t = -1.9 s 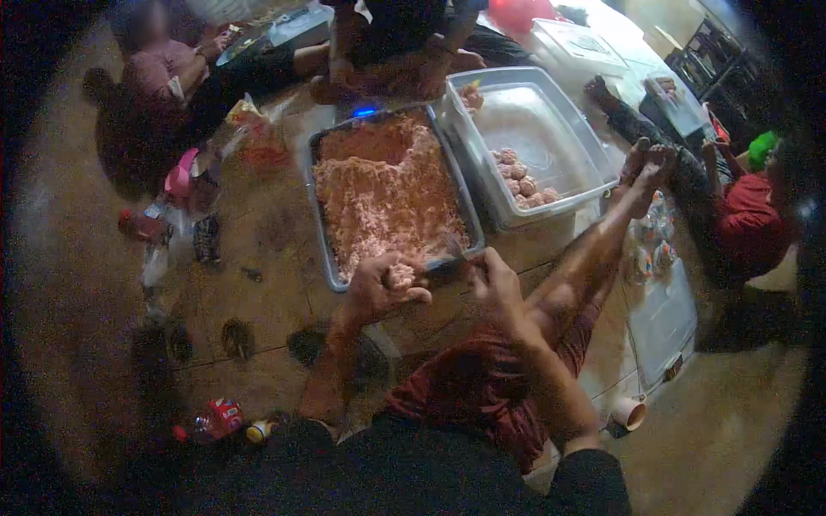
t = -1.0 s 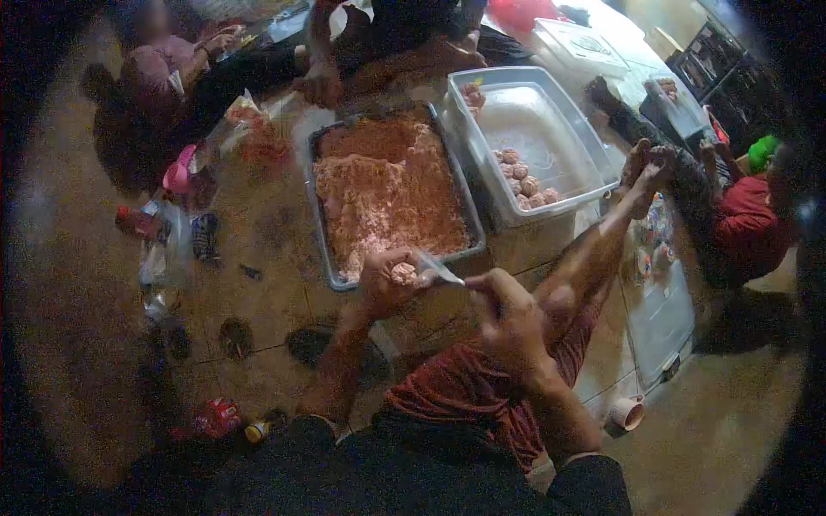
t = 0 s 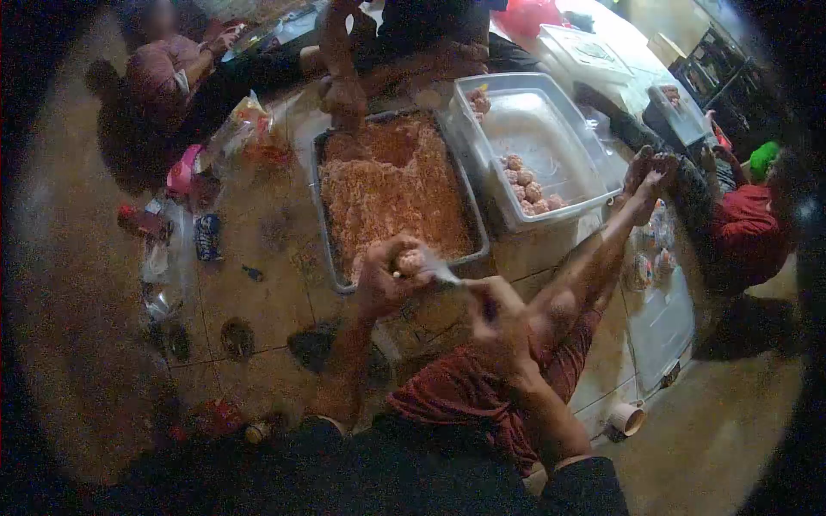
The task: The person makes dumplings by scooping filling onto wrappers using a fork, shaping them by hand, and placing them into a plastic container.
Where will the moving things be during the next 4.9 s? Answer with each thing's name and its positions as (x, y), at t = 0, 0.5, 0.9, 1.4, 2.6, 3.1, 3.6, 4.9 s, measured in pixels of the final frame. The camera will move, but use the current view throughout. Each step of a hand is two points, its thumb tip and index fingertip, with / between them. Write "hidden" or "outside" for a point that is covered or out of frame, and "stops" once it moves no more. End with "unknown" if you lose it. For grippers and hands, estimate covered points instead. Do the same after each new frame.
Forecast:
metal fork: (452, 277) (436, 283) (452, 254) (470, 220) (437, 214) (443, 220) (435, 249) (458, 239)
shaped meat dumpling: (409, 262) (407, 260) (433, 243) hidden (550, 189) stops
left hand: (435, 269)/(421, 261) (431, 272)/(417, 253) (408, 247)/(435, 224) (414, 265)/(408, 254) (301, 271)/(377, 242) (392, 321)/(416, 310) (446, 333)/(449, 324) (386, 258)/(422, 245)
right hand: (468, 292)/(466, 284) (460, 297)/(459, 288) (448, 247)/(446, 224) (550, 163)/(549, 160) (451, 233)/(444, 224) (463, 228)/(464, 220) (445, 235)/(432, 224) (472, 250)/(468, 239)

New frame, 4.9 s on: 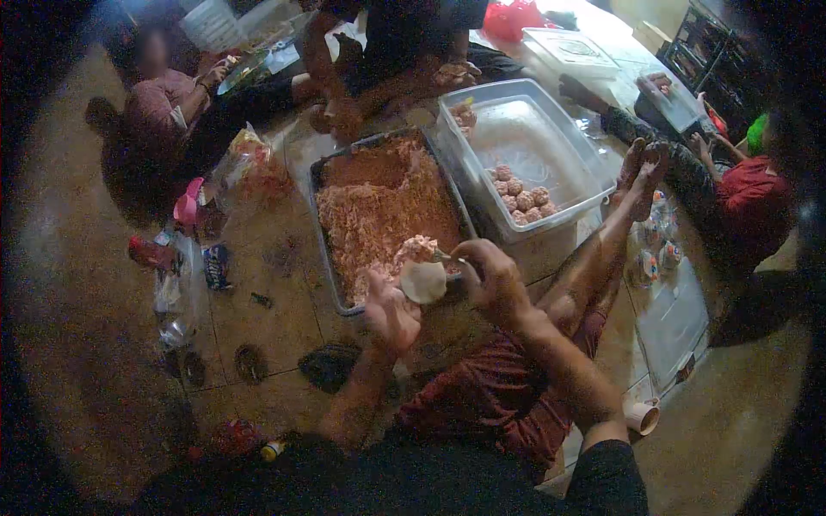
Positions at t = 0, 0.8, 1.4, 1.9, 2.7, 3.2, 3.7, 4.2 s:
metal fork: (445, 257) (437, 304) (459, 257) (442, 251) (435, 296) (435, 297) (434, 303) (449, 301)
round dumpling wrapper with filling: (423, 280) (395, 285) (403, 335) (396, 333) (402, 309) (397, 299) (384, 286) (391, 285)
left hand: (381, 279)/(416, 264) (347, 266)/(402, 260) (369, 296)/(419, 309) (374, 300)/(415, 308) (359, 278)/(413, 281) (351, 268)/(402, 262) (334, 266)/(382, 251) (336, 270)/(386, 253)
right hand: (463, 265)/(458, 254) (462, 320)/(448, 304) (472, 262)/(468, 255) (448, 249)/(446, 239) (460, 304)/(445, 287) (461, 310)/(453, 297) (465, 313)/(449, 297) (467, 318)/(461, 305)

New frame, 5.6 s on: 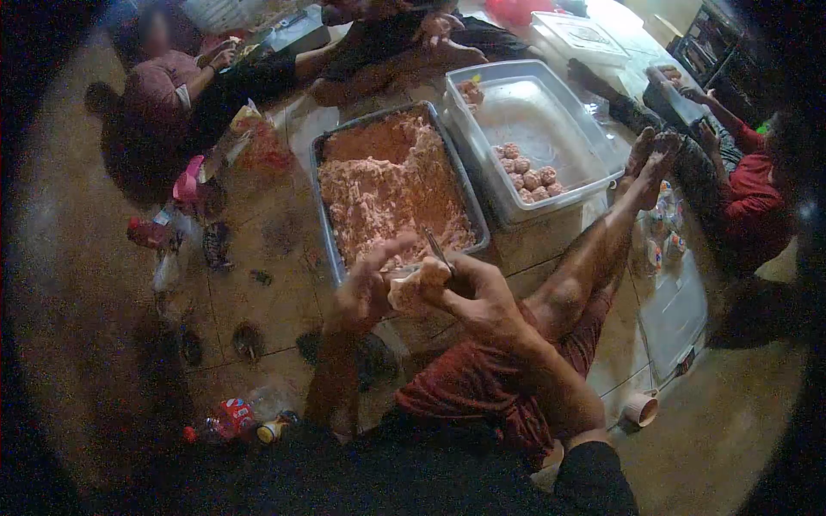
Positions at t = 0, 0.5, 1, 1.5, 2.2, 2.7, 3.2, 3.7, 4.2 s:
metal fork: (440, 255) (448, 271) (464, 269) (452, 268) (455, 275) (445, 277) (450, 269) (440, 283) (440, 284)
round dumpling wrapper with filling: (416, 286) (392, 263) (387, 266) (379, 255) (393, 262) (395, 263) (383, 259) (406, 270) (413, 271)
left hand: (374, 270)/(414, 244) (423, 270)/(417, 256) (417, 273)/(409, 258) (404, 271)/(398, 259) (426, 268)/(407, 250) (424, 273)/(408, 247) (426, 275)/(408, 262) (434, 284)/(421, 267) (439, 276)/(426, 260)
right hand: (427, 292)/(426, 268) (454, 285)/(446, 278) (467, 290)/(460, 275) (460, 287)/(454, 277) (466, 293)/(456, 282) (457, 300)/(444, 284) (458, 290)/(455, 272) (461, 294)/(457, 284) (466, 293)/(460, 285)

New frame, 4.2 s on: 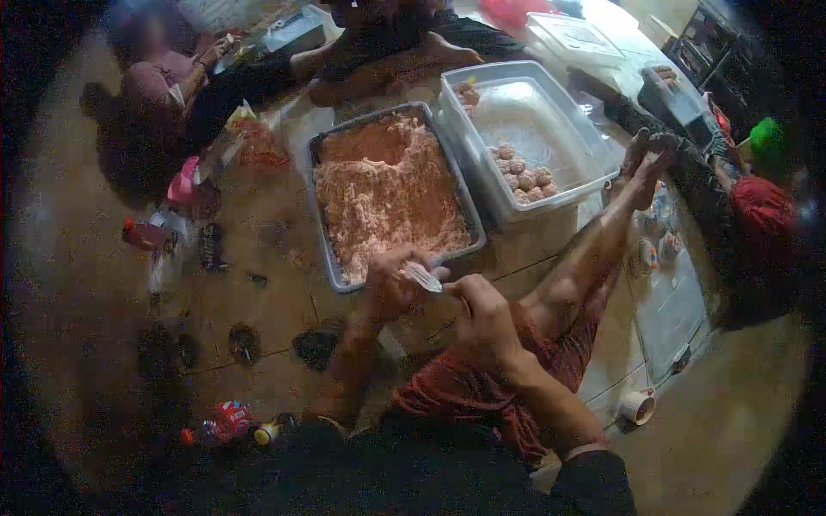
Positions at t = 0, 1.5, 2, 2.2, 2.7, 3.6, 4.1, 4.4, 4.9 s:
metal fork: (436, 285) (606, 281) (579, 257) (522, 230) (472, 241) (404, 257) (432, 246) (428, 267) (437, 265)
round dumpling wrapper with filling: (409, 272) hidden (533, 164) stops
round dumpling wrapper with filling: hidden hidden hidden hidden hidden (441, 315) (412, 232) (399, 257) (416, 276)
left hand: (435, 277)/(423, 261) (551, 167)/(535, 159) (537, 151)/(535, 126) (460, 244)/(452, 239) (443, 321)/(441, 315) (437, 304)/(441, 296) (340, 234)/(401, 218) (345, 230)/(408, 216) (371, 230)/(439, 249)
right hand: (463, 294)/(457, 286) (610, 296)/(608, 292) (590, 270)/(589, 264) (532, 241)/(533, 229) (429, 210)/(422, 201) (415, 246)/(406, 236) (451, 254)/(446, 245) (451, 290)/(438, 271) (471, 273)/(451, 259)

